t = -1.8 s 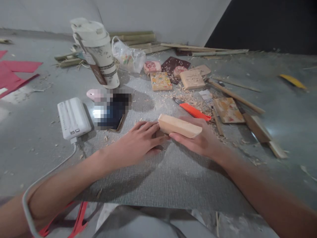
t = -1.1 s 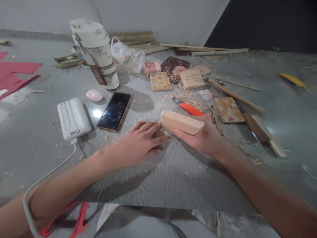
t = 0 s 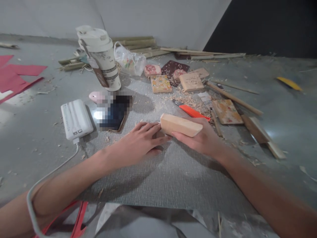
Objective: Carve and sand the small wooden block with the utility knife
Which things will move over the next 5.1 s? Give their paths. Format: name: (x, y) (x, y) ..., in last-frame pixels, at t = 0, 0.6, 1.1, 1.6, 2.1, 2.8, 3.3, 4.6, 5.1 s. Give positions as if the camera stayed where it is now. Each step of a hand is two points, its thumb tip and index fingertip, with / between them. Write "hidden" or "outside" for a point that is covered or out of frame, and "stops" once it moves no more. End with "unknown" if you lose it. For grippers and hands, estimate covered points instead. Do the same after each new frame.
plain square wooden block: (181, 126) (177, 128) (174, 130) (174, 130) (176, 128) stops

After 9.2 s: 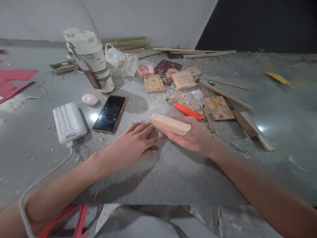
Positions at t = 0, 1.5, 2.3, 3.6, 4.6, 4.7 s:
plain square wooden block: (170, 125) (173, 117) (164, 127) (192, 101) (142, 117) (142, 117)
left hand: (156, 150)/(165, 139) (156, 151)/(165, 140) (157, 154)/(164, 141) (157, 149)/(166, 141) (136, 117)/(144, 114) unknown
right hand: (163, 132)/(162, 128) (164, 130)/(160, 120) (163, 130)/(161, 121) (185, 102)/(184, 101) (165, 122)/(169, 124) (174, 110)/(176, 113)

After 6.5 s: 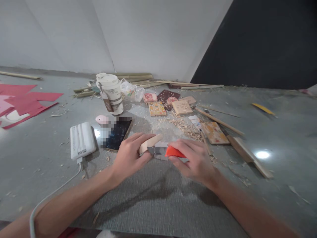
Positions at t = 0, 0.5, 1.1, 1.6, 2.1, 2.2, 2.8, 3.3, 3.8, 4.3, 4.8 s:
plain square wooden block: (149, 143) (148, 140) (146, 146) (146, 145) (148, 136) (149, 136) (148, 140) (147, 143) (148, 141) stops
orange utility knife: (171, 151) (174, 146) (173, 147) (174, 146) (178, 143) (179, 142) (175, 144) (173, 149) (172, 149) stops
left hand: (149, 148)/(158, 138) (150, 143)/(149, 142) (151, 142)/(141, 146) (154, 145)/(142, 149) (146, 136)/(148, 137) (144, 136)/(150, 135) (149, 140)/(150, 139) (151, 142)/(147, 142) (159, 148)/(142, 146) (161, 146)/(143, 145) (159, 143)/(140, 145)
right hand: (169, 155)/(169, 151) (171, 149)/(171, 147) (169, 149)/(170, 149) (169, 148)/(171, 149) (173, 144)/(173, 147) (174, 144)/(173, 146) (169, 148)/(170, 147) (167, 152)/(169, 152) (167, 150)/(169, 151) stops

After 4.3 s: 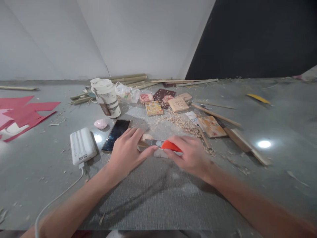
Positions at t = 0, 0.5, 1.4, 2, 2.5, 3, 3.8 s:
orange utility knife: (168, 145) (167, 144) (169, 146) (164, 149) (177, 129) (182, 133) (182, 133)
white lidded travel mug: (106, 99) (106, 99) (106, 99) (106, 99) (106, 99) (106, 99) (156, 94)
left hand: (159, 144)/(142, 144) (157, 141)/(138, 145) (157, 148)/(137, 146) (159, 148)/(138, 145) (150, 135)/(140, 139) (119, 84)/(96, 68) (173, 100)/(168, 66)
right hand: (164, 149)/(167, 147) (164, 148)/(167, 146) (165, 149)/(167, 149) (160, 153)/(161, 151) (175, 128)/(175, 129) (182, 97)/(182, 109) (174, 88)/(180, 24)

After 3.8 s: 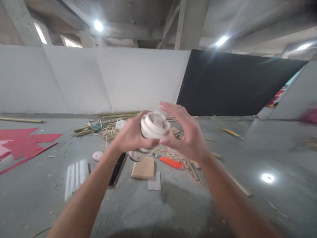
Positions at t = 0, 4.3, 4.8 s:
white lidded travel mug: (149, 134) (164, 140) (160, 135)
left hand: (159, 139)/(156, 118) (172, 154)/(167, 126) (163, 148)/(160, 127)
right hand: (157, 136)/(157, 111) (175, 139)/(156, 114) (158, 147)/(156, 111)

